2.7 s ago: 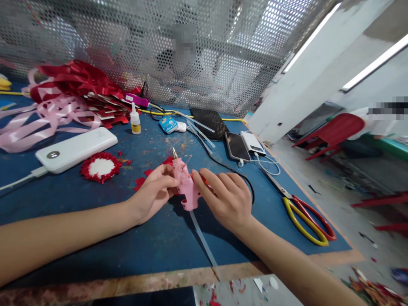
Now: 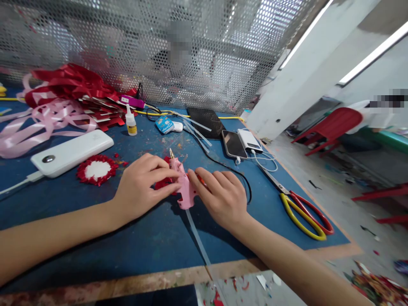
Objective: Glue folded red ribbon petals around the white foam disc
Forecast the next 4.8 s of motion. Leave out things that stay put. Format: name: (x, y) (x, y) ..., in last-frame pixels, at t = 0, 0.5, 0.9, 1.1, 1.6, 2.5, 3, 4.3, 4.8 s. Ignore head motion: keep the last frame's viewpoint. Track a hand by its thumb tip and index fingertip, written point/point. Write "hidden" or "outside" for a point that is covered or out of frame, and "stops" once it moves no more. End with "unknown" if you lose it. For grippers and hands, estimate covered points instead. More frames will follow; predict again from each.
pink hot glue gun: (183, 183) (182, 183) (183, 183) (183, 184) (181, 187) (199, 169) stops
left hand: (177, 182)/(185, 175) (178, 182)/(178, 174) (176, 180)/(175, 177) (176, 179)/(175, 172) (174, 178)/(171, 178) (168, 163)/(169, 162) (151, 200)/(138, 200) (146, 193)/(135, 197) (150, 194)/(140, 197)
right hand: (195, 180)/(189, 173) (194, 179)/(189, 173) (195, 179)/(190, 173) (194, 179)/(190, 173) (190, 182)/(187, 176) (209, 166)/(200, 161) (212, 177)/(205, 161) (242, 151)/(235, 141) (244, 145)/(244, 137)

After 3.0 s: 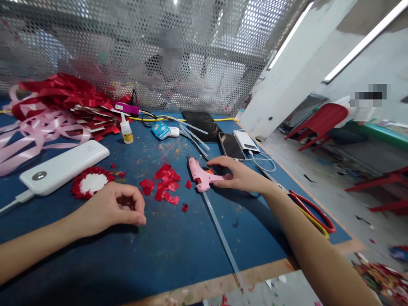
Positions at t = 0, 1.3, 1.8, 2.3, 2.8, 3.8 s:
left hand: (151, 214)/(137, 215) (146, 206)/(134, 210) (150, 207)/(140, 210) (153, 216)/(142, 212) (151, 222)/(141, 205) (152, 215)/(147, 213)
right hand: (213, 182)/(205, 166) (240, 154)/(233, 144) (242, 147)/(241, 140) (184, 128)/(182, 126) (172, 127)/(171, 126) (168, 133)/(169, 130)

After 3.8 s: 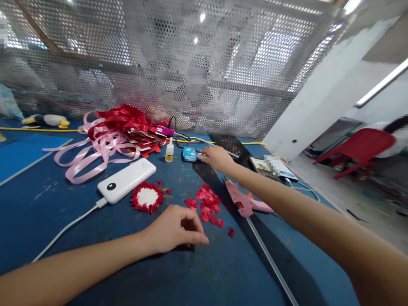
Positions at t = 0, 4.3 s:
small white earbud case: (201, 156) (213, 159)
left hand: (212, 241)/(201, 238) (203, 248)/(196, 251)
right hand: (203, 157)/(203, 155) (220, 151)/(217, 153)

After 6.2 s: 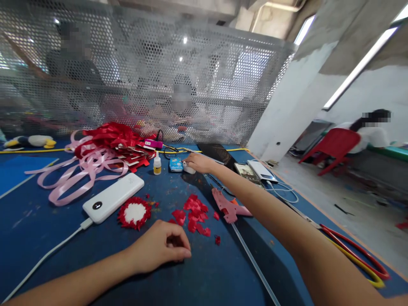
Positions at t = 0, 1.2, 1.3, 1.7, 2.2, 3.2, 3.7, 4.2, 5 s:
small white earbud case: hidden (187, 170) (186, 172) (195, 160) (194, 163) stops
left hand: (192, 255)/(188, 254) (192, 256)/(188, 256) (192, 256)/(188, 255) (193, 256)/(189, 255) (193, 256)/(181, 250) (216, 278)/(211, 283) outside outside (208, 240)/(213, 236)

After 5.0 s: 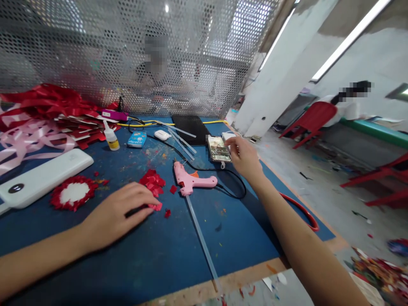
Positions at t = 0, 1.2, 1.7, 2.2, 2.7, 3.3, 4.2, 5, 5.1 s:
pink hot glue gun: (186, 179) (185, 179) (184, 178) (184, 179) (189, 173) (209, 156) (192, 187) (184, 199) (184, 199)
small red ribbon petal: hidden hidden hidden hidden (137, 222) (138, 224) (145, 183) stops
left hand: (151, 210)/(159, 206) (155, 200)/(158, 203) (141, 187)/(142, 197) (153, 215)/(146, 223) (136, 213)/(137, 212) (142, 217)/(133, 223) (144, 182)/(138, 176) (142, 182)/(130, 174) (142, 182)/(130, 174)
right hand: (233, 145)/(224, 144) (205, 187)/(189, 174) (202, 179)/(188, 167) (199, 187)/(187, 176) (199, 182)/(191, 171) (205, 162)/(199, 167) (181, 194)/(187, 195) (174, 203)/(181, 203) (174, 203)/(181, 203)

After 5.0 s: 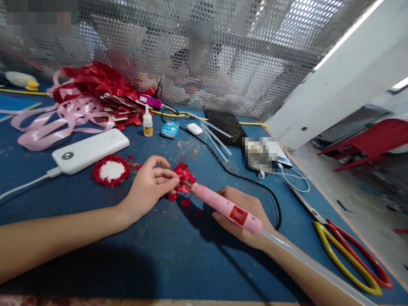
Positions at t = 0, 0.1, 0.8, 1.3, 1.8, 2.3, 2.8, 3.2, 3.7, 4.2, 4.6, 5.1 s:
pink hot glue gun: (226, 209) (226, 209) (225, 210) (224, 208) (228, 186) stops
small red ribbon petal: (180, 180) (180, 180) (180, 180) (180, 180) (185, 188) (194, 214) (194, 214) (195, 214) (195, 212) (193, 215) (192, 213) (192, 210)
left hand: (180, 178)/(167, 166) (180, 178)/(167, 166) (179, 178)/(166, 167) (180, 177)/(166, 167) (184, 187)/(170, 171) (193, 208)/(180, 184) (192, 209)/(178, 187) (191, 208)/(180, 191) (190, 211)/(186, 196) (184, 214)/(188, 206) (184, 212)/(186, 202) (185, 209)/(189, 204)
right hand: (212, 210)/(218, 211) (212, 210)/(218, 211) (211, 213)/(219, 214) (211, 211)/(224, 215) (229, 192)/(229, 189) (206, 214)/(206, 220) (201, 215)/(201, 222) (203, 214)/(204, 221) (203, 215)/(207, 219) (200, 219)/(200, 219) (200, 216)/(201, 215) (202, 215)/(203, 215)

